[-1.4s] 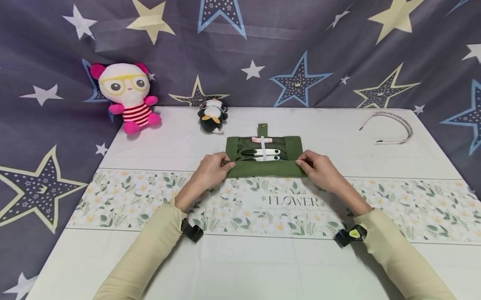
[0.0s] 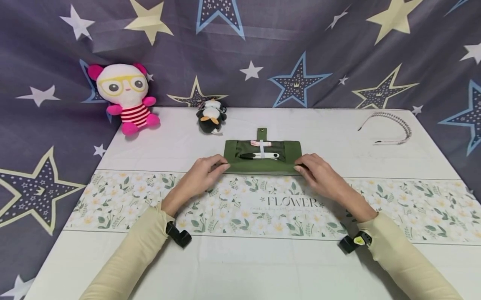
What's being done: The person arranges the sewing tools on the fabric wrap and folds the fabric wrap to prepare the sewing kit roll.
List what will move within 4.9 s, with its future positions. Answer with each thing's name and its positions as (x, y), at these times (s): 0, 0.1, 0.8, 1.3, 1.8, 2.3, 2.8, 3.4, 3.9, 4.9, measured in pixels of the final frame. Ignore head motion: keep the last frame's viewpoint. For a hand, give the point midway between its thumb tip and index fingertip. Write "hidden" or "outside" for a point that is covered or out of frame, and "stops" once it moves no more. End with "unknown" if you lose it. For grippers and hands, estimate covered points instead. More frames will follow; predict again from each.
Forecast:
left hand: (225, 166) (225, 164) (228, 157) (225, 153) (225, 154) (227, 152) stops
right hand: (290, 167) (290, 165) (289, 152) (291, 151) (289, 153) (289, 149) (265, 134) (260, 131) (260, 141) (259, 156)

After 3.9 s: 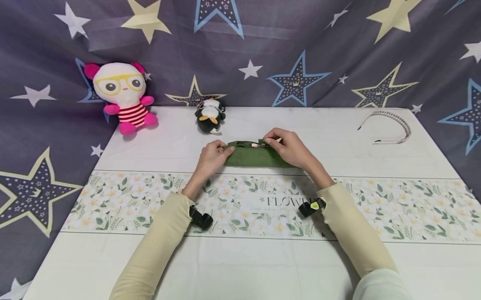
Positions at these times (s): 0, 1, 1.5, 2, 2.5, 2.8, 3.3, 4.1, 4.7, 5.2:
left hand: (227, 149) (227, 148) (228, 148) (247, 150) (251, 152) (251, 152) (251, 153) (251, 153) (252, 154) (242, 148)
right hand: (260, 141) (258, 156) (259, 155) (260, 154) (260, 154) (261, 159) (263, 160) (261, 164) (261, 166) (267, 156)

